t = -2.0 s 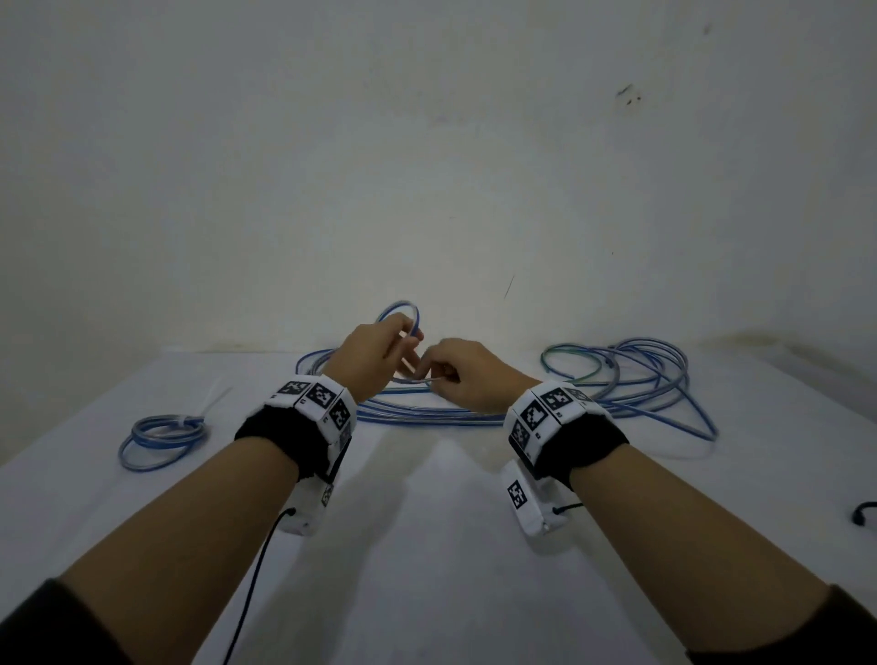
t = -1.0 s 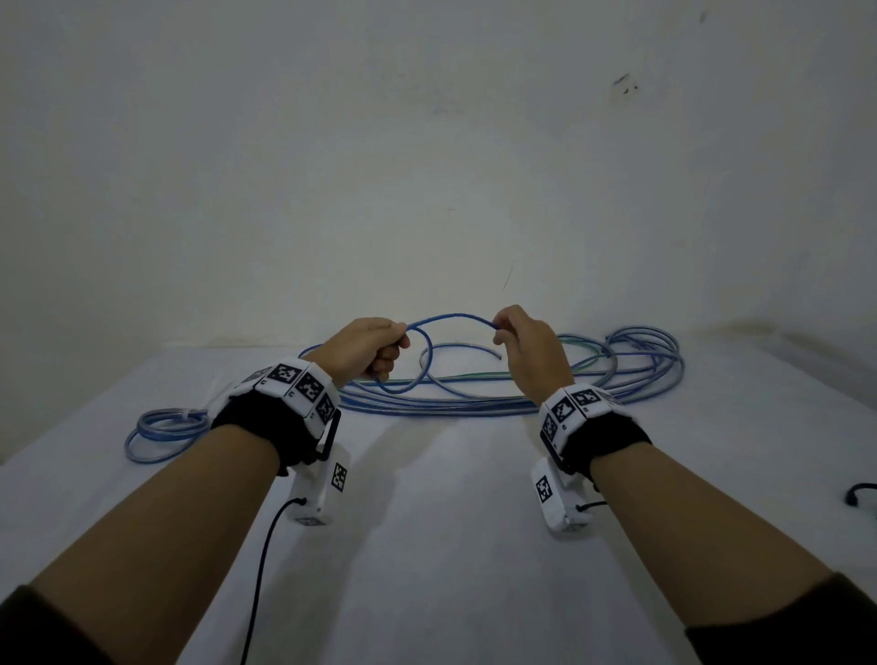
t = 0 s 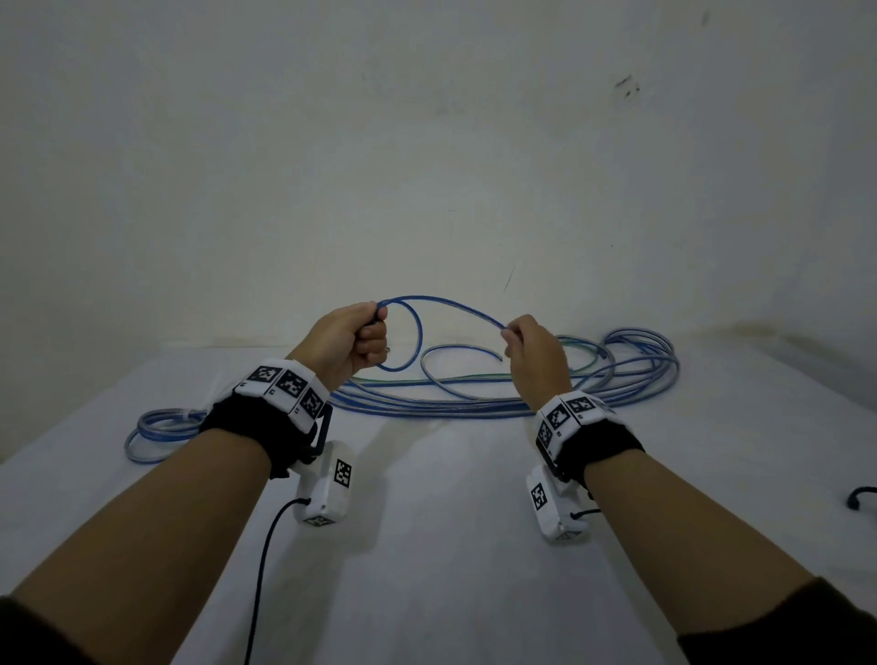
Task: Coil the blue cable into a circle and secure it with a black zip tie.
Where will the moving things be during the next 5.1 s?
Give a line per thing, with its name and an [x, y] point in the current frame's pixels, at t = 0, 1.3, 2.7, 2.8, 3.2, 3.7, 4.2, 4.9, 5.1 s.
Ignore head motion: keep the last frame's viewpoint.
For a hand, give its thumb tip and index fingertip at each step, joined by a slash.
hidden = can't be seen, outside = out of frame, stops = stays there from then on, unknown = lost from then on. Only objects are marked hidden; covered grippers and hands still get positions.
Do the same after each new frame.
blue cable: [414, 318] [420, 349] [428, 352] [429, 351] [414, 320] [400, 300] [408, 327] [421, 354] [418, 369]
left hand: [374, 306]/[381, 316] [412, 334]/[414, 349] [404, 328]/[410, 350] [407, 322]/[407, 343] [382, 289]/[389, 310] [375, 276]/[387, 290] [410, 310]/[411, 323] [431, 351]/[407, 370] [432, 344]/[420, 372]
right hand: [510, 330]/[507, 338] [443, 358]/[442, 357] [520, 342]/[498, 315] [520, 340]/[508, 314] [520, 323]/[517, 332] [471, 328]/[464, 345] [438, 344]/[434, 363] [453, 339]/[451, 343] [458, 340]/[460, 349]

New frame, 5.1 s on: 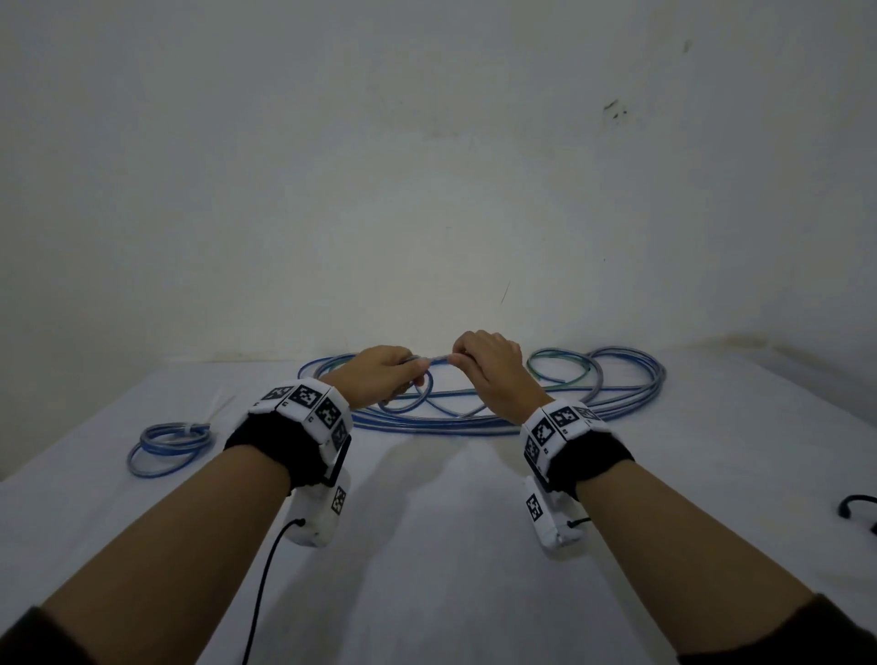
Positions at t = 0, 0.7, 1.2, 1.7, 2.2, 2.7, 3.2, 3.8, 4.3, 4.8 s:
blue cable: [415, 381] [407, 337] [404, 327] [419, 339] [430, 359] [498, 398] [628, 404] [748, 444] [742, 440] [635, 409]
black zip tie: hidden hidden hidden hidden hidden hidden hidden hidden [870, 488] [720, 399]
left hand: [429, 357]/[417, 384] [382, 311]/[397, 323] [378, 300]/[396, 308] [397, 304]/[418, 315] [429, 319]/[437, 343] [500, 328]/[509, 361] [625, 354]/[638, 378] [745, 388]/[753, 421] [739, 386]/[746, 417] [626, 362]/[635, 388]
right hand: [454, 353]/[456, 361] [488, 357]/[487, 349] [472, 384]/[456, 371] [433, 384]/[441, 388] [460, 337]/[460, 308] [507, 341]/[504, 342] [648, 352]/[648, 354] outside outside [725, 394]/[712, 388]

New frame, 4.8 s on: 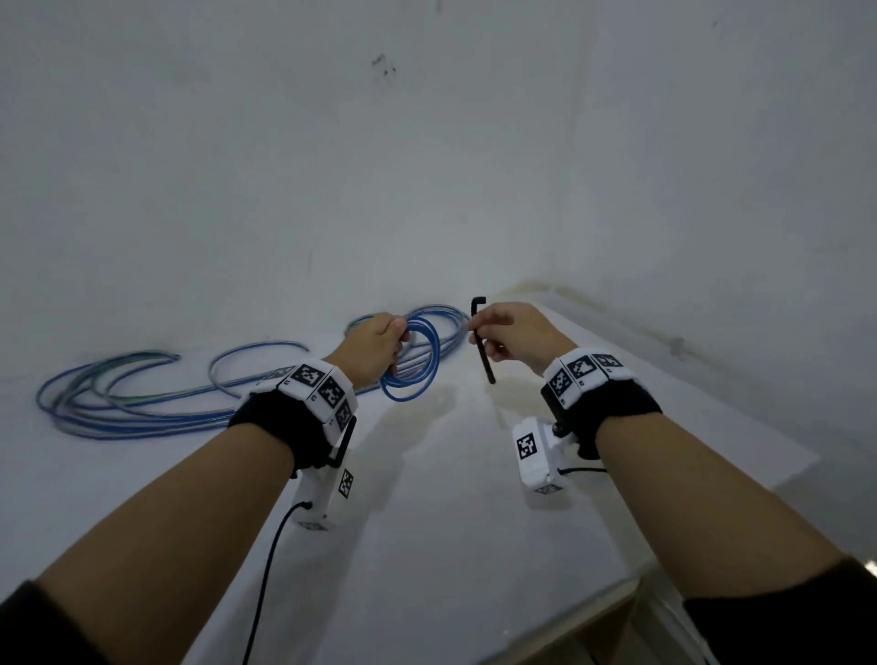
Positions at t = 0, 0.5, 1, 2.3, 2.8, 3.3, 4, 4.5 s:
blue cable: [411, 359] [265, 339] [193, 375] [169, 375] [177, 372] [199, 398] [215, 402] [173, 379]
black zip tie: [480, 337] [302, 303] [211, 311] [176, 326] [189, 330] [230, 340] [249, 325] [157, 310]
left hand: [399, 316]/[408, 339] [247, 301]/[259, 323] [164, 318]/[169, 339] [158, 320]/[154, 323] [176, 334]/[171, 340] [204, 345]/[211, 351] [217, 338]/[224, 350] [161, 319]/[166, 323]
right hand: [484, 333]/[471, 329] [292, 326]/[286, 340] [199, 339]/[200, 352] [187, 326]/[188, 337] [196, 322]/[196, 335] [246, 308]/[243, 309] [245, 319]/[246, 324] [199, 285]/[204, 290]

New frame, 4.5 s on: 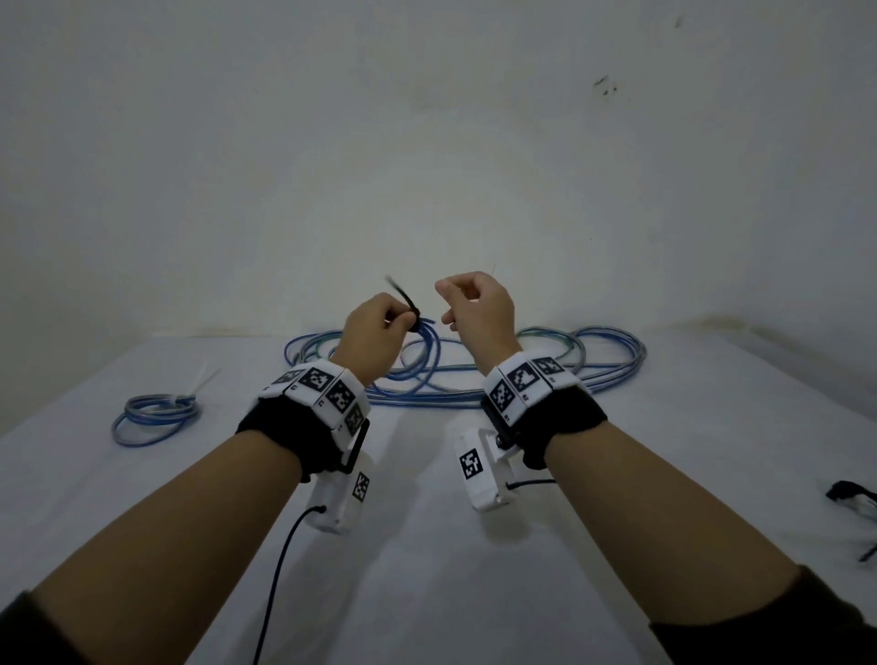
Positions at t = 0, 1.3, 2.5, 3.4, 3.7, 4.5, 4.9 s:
blue cable: [408, 359] [352, 362] [351, 369] [359, 372] [366, 369] [363, 365] [303, 345]
black zip tie: [407, 300] [357, 309] [365, 312] [398, 309] [404, 305] [392, 299] [307, 297]
left hand: [409, 308]/[410, 312] [359, 312]/[356, 321] [363, 328]/[365, 324] [385, 341]/[383, 332] [389, 334]/[386, 330] [380, 329]/[380, 329] [310, 299]/[314, 304]
right hand: [443, 284]/[444, 288] [385, 323]/[370, 324] [363, 312]/[360, 324] [390, 316]/[392, 317] [393, 310]/[401, 316] [379, 310]/[387, 317] [336, 301]/[327, 315]

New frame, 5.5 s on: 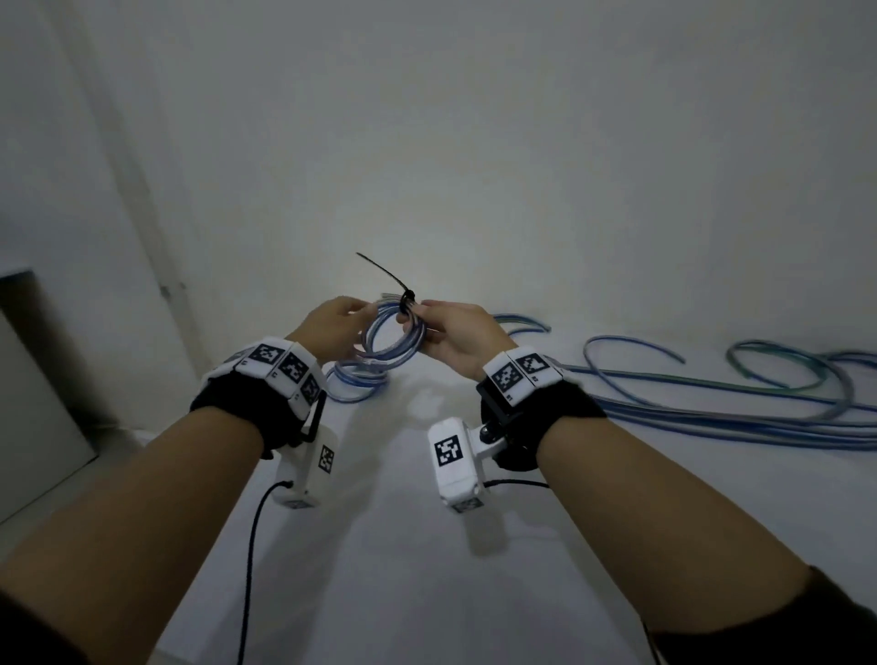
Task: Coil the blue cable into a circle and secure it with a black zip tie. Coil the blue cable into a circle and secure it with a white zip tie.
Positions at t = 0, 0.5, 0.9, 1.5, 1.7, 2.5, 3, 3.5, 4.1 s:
blue cable: [392, 335] [343, 368] [341, 379] stops
black zip tie: [395, 281] [357, 330] [348, 344] stops
blue cable: hidden hidden hidden hidden hidden [647, 321] [663, 285] [665, 271] [630, 317]
left hand: [375, 304]/[374, 316] [325, 355]/[323, 369] [317, 349]/[316, 358] [523, 297]/[517, 306] [584, 349]/[581, 347] [616, 317]/[619, 319] [598, 338]/[601, 338] [596, 280]/[622, 297] [639, 296]/[658, 296]
right hand: [415, 315]/[408, 310] [362, 360]/[366, 366] [362, 370]/[367, 365] [579, 383]/[580, 377] [636, 419]/[625, 396] [661, 322]/[653, 304] [743, 289]/[723, 290] [754, 316]/[732, 314] [671, 369]/[651, 368]

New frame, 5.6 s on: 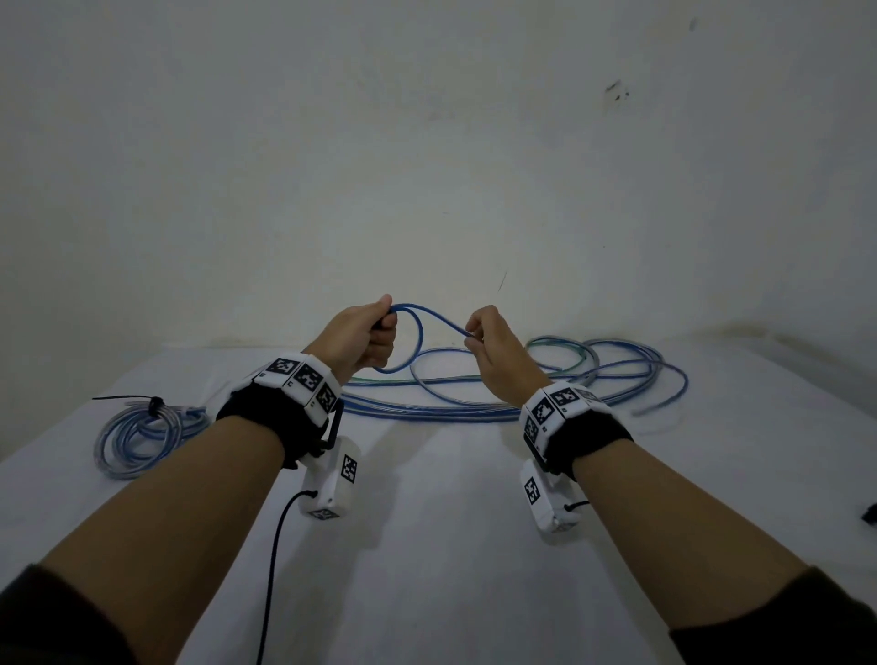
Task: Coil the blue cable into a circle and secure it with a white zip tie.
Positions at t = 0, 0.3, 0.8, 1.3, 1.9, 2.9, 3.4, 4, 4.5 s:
blue cable: [414, 329] [408, 327] [393, 312] [393, 315] [420, 347] [404, 349] [397, 333] [409, 333] [396, 298]
left hand: [388, 294]/[384, 323] [383, 293]/[377, 321] [364, 291]/[361, 304] [396, 296]/[403, 310] [403, 326]/[404, 357] [394, 305]/[389, 336] [380, 293]/[379, 324] [394, 309]/[413, 323] [370, 278]/[386, 283]
right hand: [470, 339]/[469, 334] [477, 329]/[473, 334] [494, 349]/[483, 339] [437, 345]/[424, 360] [440, 340]/[436, 335] [445, 341]/[450, 351] [480, 340]/[474, 337] [522, 320]/[517, 314] [485, 329]/[469, 339]

